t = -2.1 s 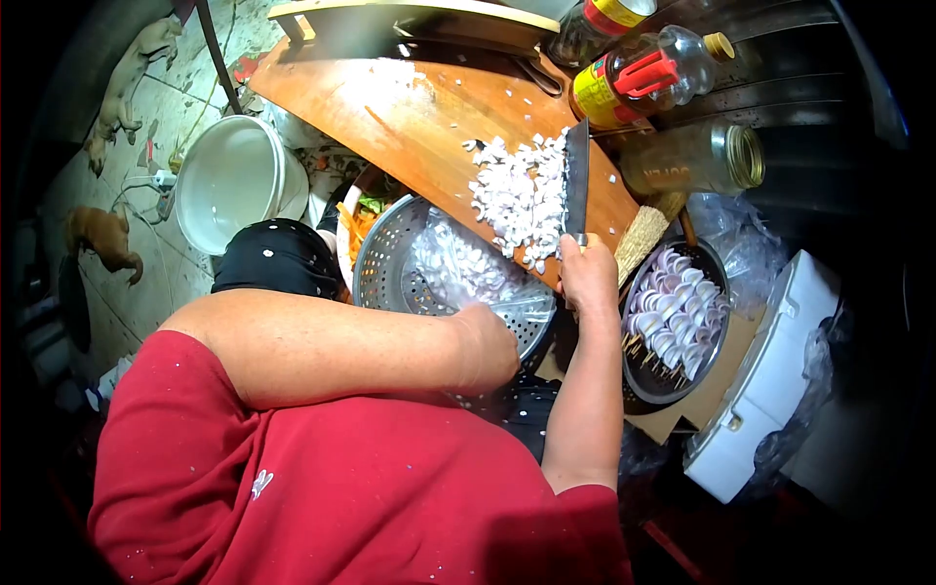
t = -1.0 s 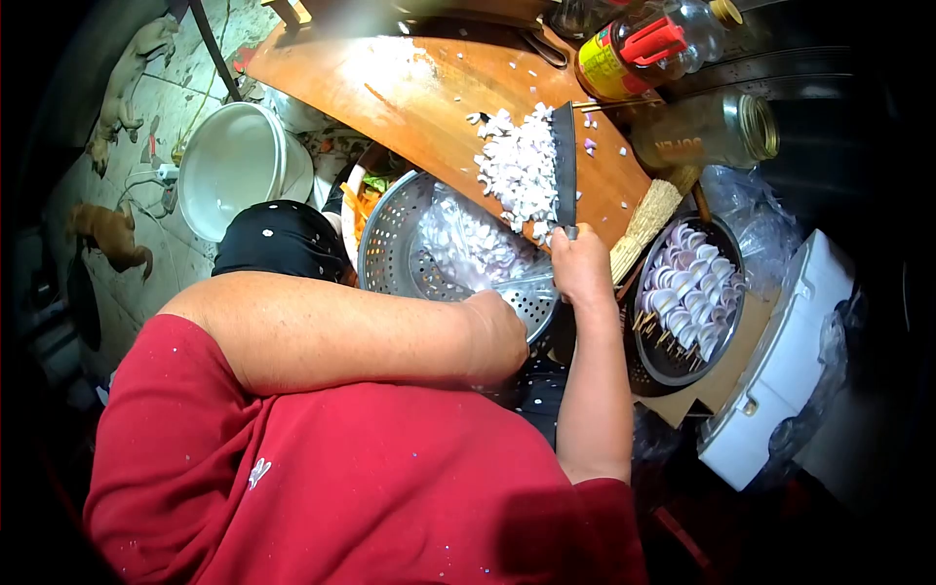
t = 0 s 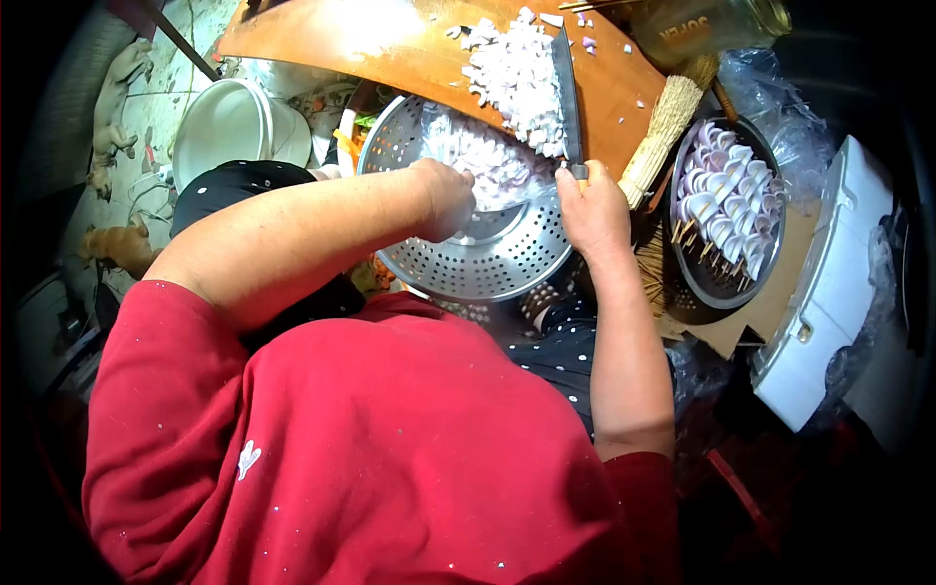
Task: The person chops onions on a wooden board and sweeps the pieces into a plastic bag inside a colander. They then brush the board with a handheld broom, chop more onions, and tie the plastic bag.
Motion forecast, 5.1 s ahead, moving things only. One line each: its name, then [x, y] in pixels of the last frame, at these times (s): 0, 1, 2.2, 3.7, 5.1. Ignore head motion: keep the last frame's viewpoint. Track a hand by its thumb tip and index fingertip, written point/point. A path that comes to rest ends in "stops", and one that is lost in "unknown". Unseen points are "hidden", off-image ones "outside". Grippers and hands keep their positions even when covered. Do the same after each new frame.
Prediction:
cleaver with wooden handle: [567, 110] [486, 151] [486, 151] [486, 151] [562, 103]
clear plastic bag of onion pieces: [490, 164] [502, 198] [510, 185] [471, 210] [483, 170]
left hand: [441, 217]/[450, 204] [550, 121]/[545, 95] [467, 47]/[465, 32] [475, 34]/[470, 26] [415, 107]/[414, 103]
right hand: [560, 168]/[579, 176] [483, 243]/[483, 225] [466, 230]/[473, 220] [450, 129]/[455, 114] [560, 176]/[582, 143]

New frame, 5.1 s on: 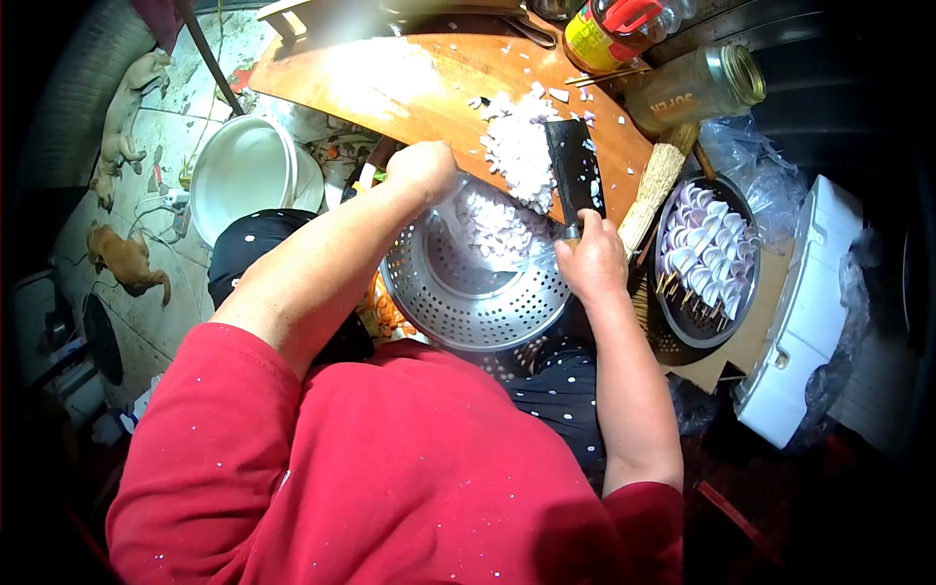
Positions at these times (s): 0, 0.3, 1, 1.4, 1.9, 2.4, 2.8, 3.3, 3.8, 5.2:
cleaver with wooden handle: [576, 183] [579, 185] [629, 165] [608, 119] [602, 112] [603, 104] [599, 109] [626, 116] [600, 158] [606, 197]
pile of chopped onion: [519, 146] [519, 146] [519, 146] [522, 147] [525, 156] [526, 156] [524, 158] [528, 151] [535, 172] hidden
left hand: [439, 170]/[436, 166] [442, 168]/[439, 163] [456, 98]/[467, 80] [522, 84]/[516, 72] [546, 96]/[537, 92] [544, 96]/[533, 92] [544, 108]/[535, 103] [515, 100]/[500, 66] [538, 145]/[538, 119] [545, 196]/[552, 200]
right hand: [563, 238]/[582, 209] [562, 252]/[585, 213] [603, 211]/[615, 193] [576, 171]/[581, 167] [568, 172]/[573, 169] [568, 174]/[570, 170] [563, 177]/[564, 174] [602, 181]/[612, 171] [587, 222]/[592, 202] [632, 222]/[663, 206]

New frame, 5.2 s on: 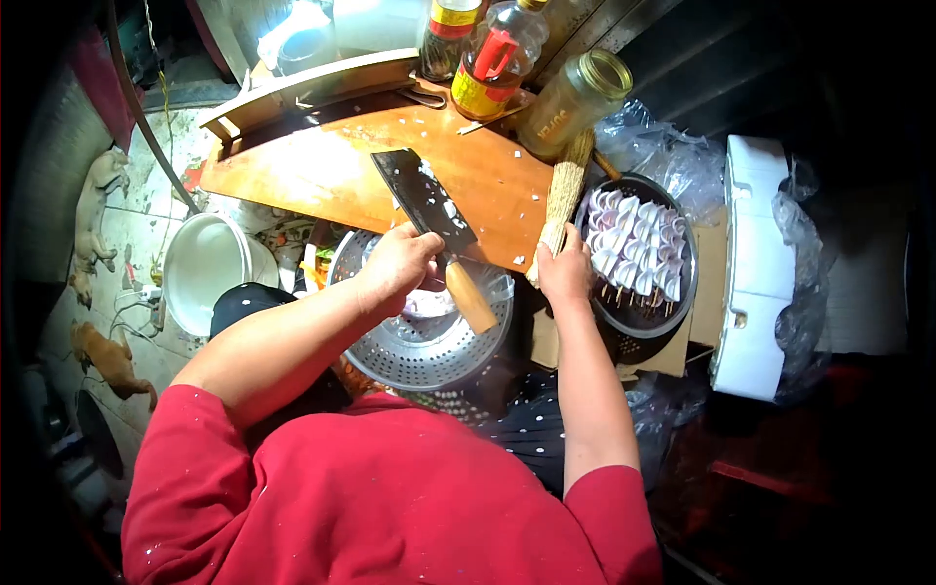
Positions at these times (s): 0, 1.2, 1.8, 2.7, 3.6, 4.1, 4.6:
cleaver with wooden handle: [434, 222] [398, 252] [384, 270] [329, 259] [265, 175] [275, 170] [291, 156]
straw hand broom: [562, 205] [459, 298] [486, 304] [460, 333] [327, 185] [355, 219] [422, 269]
left hand: [440, 238]/[448, 239] [388, 276]/[392, 273] [375, 296]/[378, 277] [297, 291]/[299, 279] [244, 216]/[248, 193] [252, 217]/[257, 195] [261, 183]/[271, 167]
right hand: [540, 240]/[567, 218] [472, 365]/[496, 329] [480, 360]/[510, 329] [494, 392]/[511, 356] [325, 200]/[325, 201] [358, 260]/[365, 249] [432, 306]/[417, 297]

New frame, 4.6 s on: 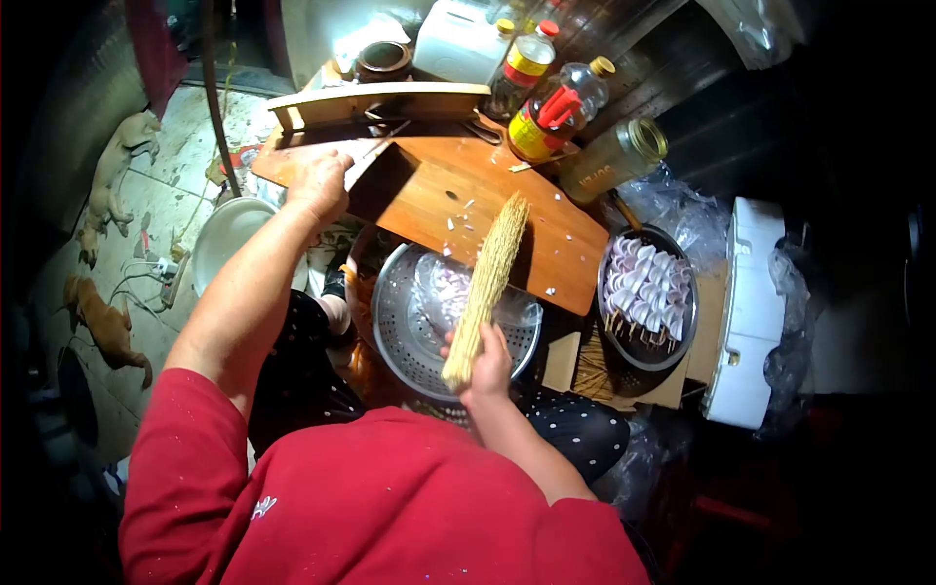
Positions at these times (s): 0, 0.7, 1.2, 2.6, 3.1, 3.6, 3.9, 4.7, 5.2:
cleaver with wooden handle: [366, 161] [388, 148] [390, 147] [378, 160] stops
straw hand broom: [490, 285] [522, 292] [531, 316] [539, 294] [527, 293] [526, 224] [519, 293] [516, 313] [509, 335]
left hand: [335, 180]/[346, 167] [362, 165]/[372, 152] [386, 171]/[397, 161] [393, 312]/[427, 283] [396, 292]/[426, 269] [397, 296]/[426, 270] [396, 292]/[405, 284] [397, 272]/[405, 261] [408, 263]/[412, 260]
right hand: [487, 320]/[471, 310] [538, 346]/[547, 327] [532, 361]/[544, 345] [542, 351]/[554, 327] [548, 345]/[556, 318] [535, 258]/[543, 239] [562, 346]/[564, 317] [566, 366]/[565, 333] [544, 393]/[551, 363]

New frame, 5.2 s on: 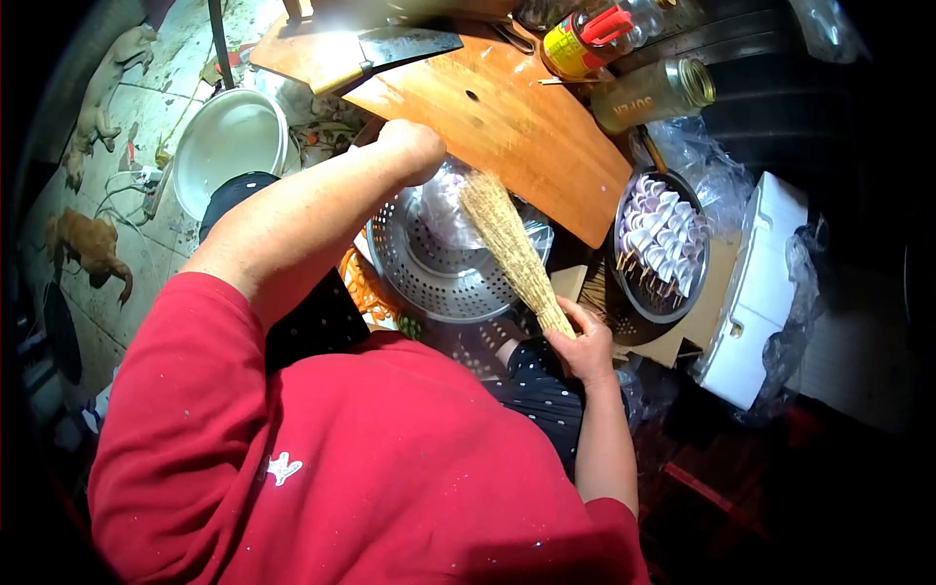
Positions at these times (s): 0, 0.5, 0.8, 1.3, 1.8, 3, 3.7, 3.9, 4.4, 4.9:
straw hand broom: [516, 256] [516, 238] [543, 277] [543, 274] [587, 199] [581, 182] stops
clear plastic bag of onion pieces: [450, 209] [457, 209] [464, 210] [463, 211] [470, 209] [473, 218] [483, 233] [478, 236] [447, 272] [446, 274]
left hand: [416, 161]/[420, 159] [417, 161]/[421, 157] [418, 167]/[426, 161] [415, 164]/[421, 164] [414, 169]/[423, 165] [398, 197]/[397, 204] [445, 214]/[440, 211] [470, 183]/[469, 174] [426, 222]/[427, 206] [391, 210]/[372, 210]
right hand: [549, 326]/[561, 294] [547, 309]/[560, 278] [559, 348]/[576, 324] [557, 346]/[575, 319] [588, 272]/[608, 252] [527, 264]/[524, 272] [543, 270]/[542, 269] [580, 267]/[572, 263] [543, 286]/[544, 280] [536, 290]/[536, 287]

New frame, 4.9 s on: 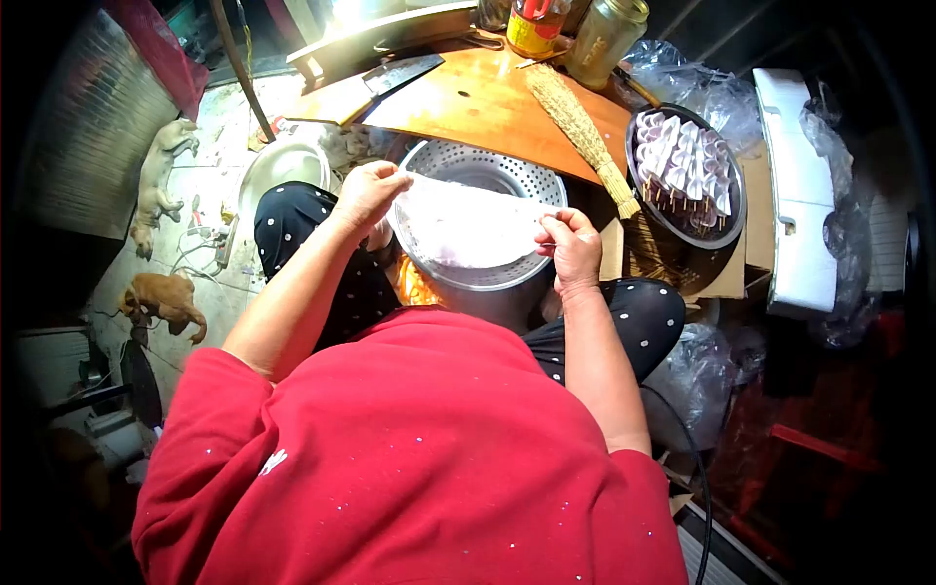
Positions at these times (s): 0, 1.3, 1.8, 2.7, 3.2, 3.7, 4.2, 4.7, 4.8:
left hand: [406, 179]/[394, 186] [491, 204]/[491, 217] [471, 184]/[479, 190] [489, 196]/[488, 193] [482, 188]/[481, 185] [487, 194]/[493, 201] [475, 192]/[482, 196] [475, 203]/[483, 202] [473, 207]/[483, 206]
right hand: [546, 213]/[546, 212] [495, 213]/[499, 210] [509, 201]/[508, 206] [496, 219]/[494, 211] [498, 219]/[497, 212] [500, 193]/[500, 187] [485, 225]/[480, 218] [499, 194]/[497, 188] [496, 189]/[494, 184]

